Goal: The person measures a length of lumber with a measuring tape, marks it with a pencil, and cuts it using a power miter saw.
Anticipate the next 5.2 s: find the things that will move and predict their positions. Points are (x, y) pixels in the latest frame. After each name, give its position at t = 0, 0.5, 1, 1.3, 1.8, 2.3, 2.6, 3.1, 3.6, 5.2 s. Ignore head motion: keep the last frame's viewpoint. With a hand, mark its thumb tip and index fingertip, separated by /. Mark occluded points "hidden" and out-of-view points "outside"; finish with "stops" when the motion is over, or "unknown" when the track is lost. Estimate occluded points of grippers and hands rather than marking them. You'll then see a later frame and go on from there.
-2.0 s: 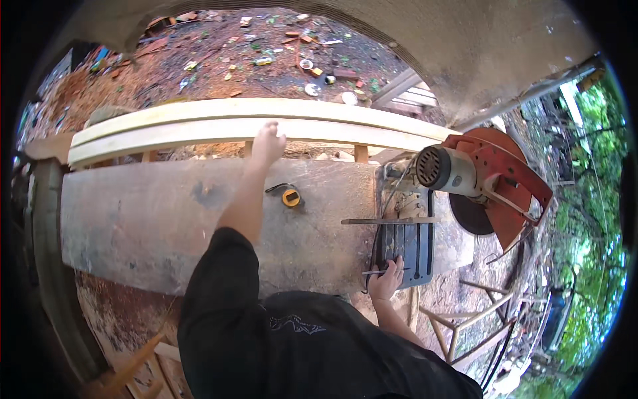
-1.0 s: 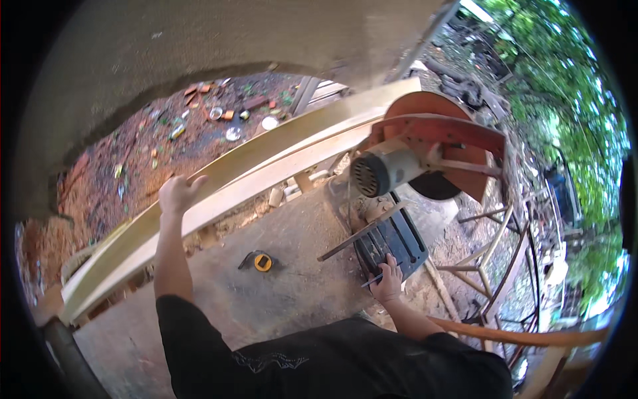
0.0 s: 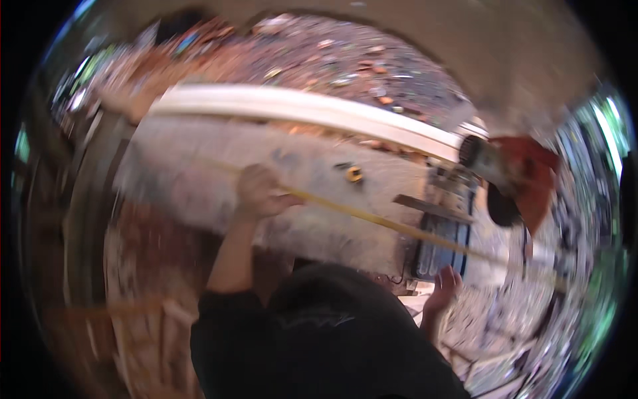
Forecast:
long pale wooden plank: (311, 198) (312, 261) (314, 266) (364, 285) (366, 277) (353, 260) (323, 263) (258, 258) (113, 145) (352, 223)
left hand: (302, 206)/(276, 190) (334, 271)/(316, 257) (337, 287)/(339, 278) (317, 266)/(318, 263) (310, 264)/(308, 256) (247, 185)/(245, 180) (193, 198)/(191, 198) (190, 202)/(191, 198) (165, 165)/(121, 128) (284, 218)/(292, 210)
right hand: (456, 281)/(453, 268) (472, 313)/(466, 305) (458, 311)/(460, 313) (471, 319)/(467, 315) (449, 297)/(445, 297) (445, 288)/(440, 284) (488, 311)/(482, 298) (481, 283)/(475, 277) (458, 306)/(456, 304) (431, 249)/(440, 259)

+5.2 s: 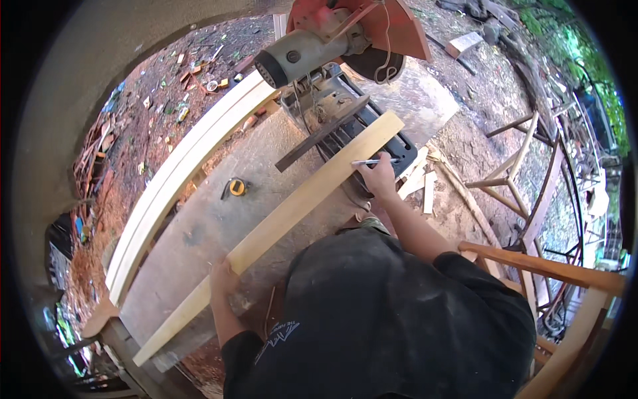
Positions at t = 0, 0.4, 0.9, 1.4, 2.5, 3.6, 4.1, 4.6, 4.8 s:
long pale wooden plank: (274, 225) (266, 212) (252, 220) (252, 220) (244, 225) stops
slim white marking pen: (371, 162) (359, 148) (356, 148) (359, 148) hidden (392, 38) (399, 57) (402, 66) (396, 68)
red and grey power miter saw: (344, 38) (344, 38) (344, 38) (344, 38) (347, 31) (365, 70) (368, 78) stops
left hand: (238, 271)/(237, 259) (224, 267)/(225, 253) (228, 258)/(221, 247) (231, 258)/(220, 247) (305, 191)/(290, 183) (299, 192)/(286, 179) stops
right hand: (359, 163)/(378, 158) (346, 153)/(371, 134) (344, 155)/(369, 134) (345, 155)/(369, 134) outside (377, 75)/(387, 82) (383, 92)/(393, 96) (383, 99)/(391, 103) (382, 103)/(387, 102)

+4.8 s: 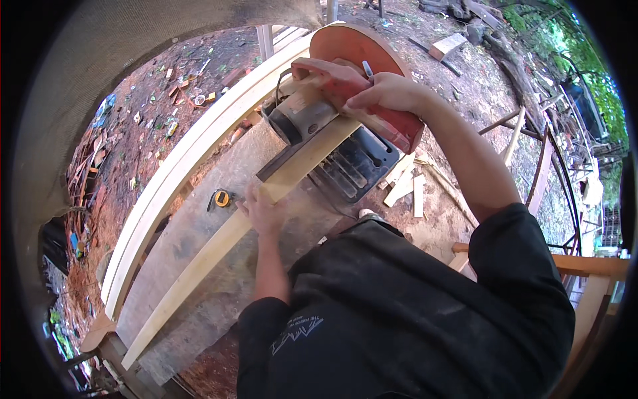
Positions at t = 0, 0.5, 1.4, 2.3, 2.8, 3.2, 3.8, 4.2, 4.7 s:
long pale wooden plank: (231, 231) (228, 228) (238, 239) (274, 260) (264, 282) (149, 315) (120, 182) (364, 231) (316, 256)
red and grey power miter saw: (344, 85) (343, 91) (311, 39) stops
left hand: (284, 201)/(266, 187) (283, 198)/(266, 200) (260, 226)/(260, 224) (302, 257)/(299, 253) (222, 327)/(220, 315) (125, 371)/(133, 365) (207, 335)/(220, 330) (311, 304)/(291, 317) (332, 260)/(310, 267)
right hand: (355, 106)/(361, 106) (355, 113)/(368, 114) (488, 16)/(490, 1) (429, 158)/(428, 155) (494, 117)/(497, 124) (475, 123)/(478, 128) (506, 96)/(500, 92) (536, 82)/(515, 67) (482, 134)/(471, 132)

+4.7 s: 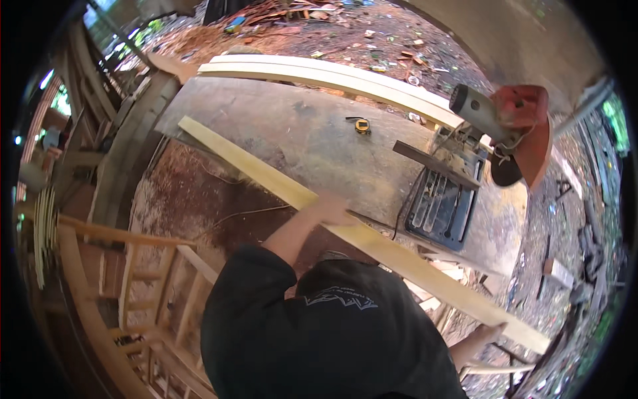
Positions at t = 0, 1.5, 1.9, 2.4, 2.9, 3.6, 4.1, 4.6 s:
long pale wooden plank: (344, 226) (337, 193) stops
yellow and black tape measure: (362, 126) hidden (400, 210) (406, 234) (408, 234) (423, 233) (354, 176) (327, 154)
slim white marking pen: hidden (407, 235) (403, 215) hidden hidden (430, 235) hidden hidden
left hand: (363, 225)/(346, 213) (380, 141)/(374, 140) (402, 202)/(401, 207) (300, 172)/(298, 170) (368, 200)/(369, 200) (242, 139)/(244, 143) (299, 250)/(300, 253) (277, 221)/(280, 227)
right hand: (505, 326)/(502, 318) (407, 225)/(406, 233) (387, 214)/(401, 198) (397, 232)/(397, 235) (407, 236)/(409, 242) (418, 233)/(421, 238) (333, 165)/(336, 168) (304, 145)/(308, 146)

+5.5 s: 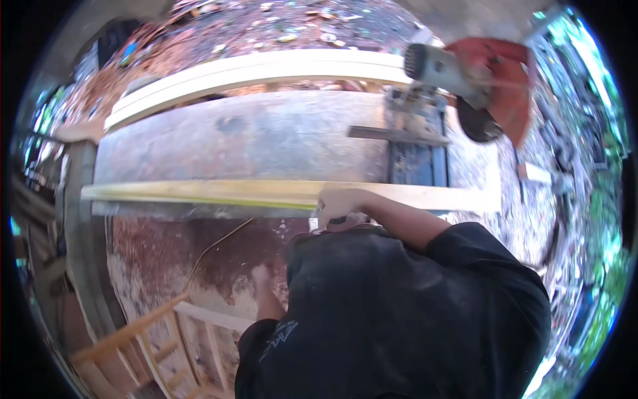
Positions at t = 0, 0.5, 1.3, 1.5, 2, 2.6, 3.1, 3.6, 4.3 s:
yellow and black tape measure: (335, 216) (468, 211) (491, 204) stops
slim white marking pen: (319, 211) (462, 214) (482, 199) (477, 204) (459, 218) (442, 188) (441, 187) (442, 186) (468, 215)
left hand: (267, 262)/(270, 263) (256, 214)/(249, 214) (379, 197)/(360, 179) (380, 198)/(359, 181) (387, 198)/(360, 186) stops
right hand: (324, 225)/(328, 219) (462, 220)/(462, 212) (481, 202)/(482, 197) (514, 187)/(509, 183) (451, 212)/(445, 211) (428, 194)/(425, 195) (427, 195)/(425, 196) (428, 193)/(426, 194) (460, 196)/(458, 193)

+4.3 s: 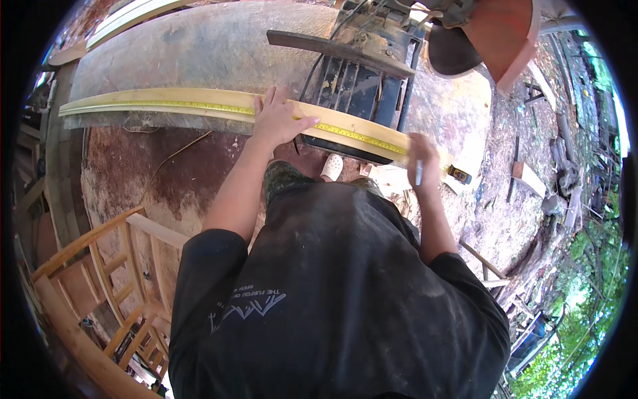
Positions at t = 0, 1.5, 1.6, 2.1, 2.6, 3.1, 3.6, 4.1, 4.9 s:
long pale wooden plank: (247, 106) (247, 106) (247, 106) (247, 106) (247, 106) (252, 130) (262, 95) (259, 90) (255, 95)
yellow and black tape measure: (459, 175) (375, 172) (360, 161) (267, 98) (236, 35) (242, 22) stops
slim white marking pen: (419, 173) (397, 179) (382, 172) (261, 118) (359, 186) hidden hidden hidden (481, 194)
left hand: (315, 121)/(287, 107) (119, 90)/(124, 85) (135, 77)/(140, 72) (263, 84)/(275, 88) (244, 34)/(246, 33) (200, 81)/(192, 82) (204, 66)/(188, 69) (217, 60)/(198, 63) (222, 59)/(204, 61)
right hand: (413, 145)/(412, 140) (378, 178)/(383, 180) (363, 168)/(370, 171) (251, 110)/(275, 93) (374, 158)/(377, 162) (416, 174)/(412, 172) (445, 141)/(440, 140) (449, 136)/(446, 136) (491, 210)/(487, 204)

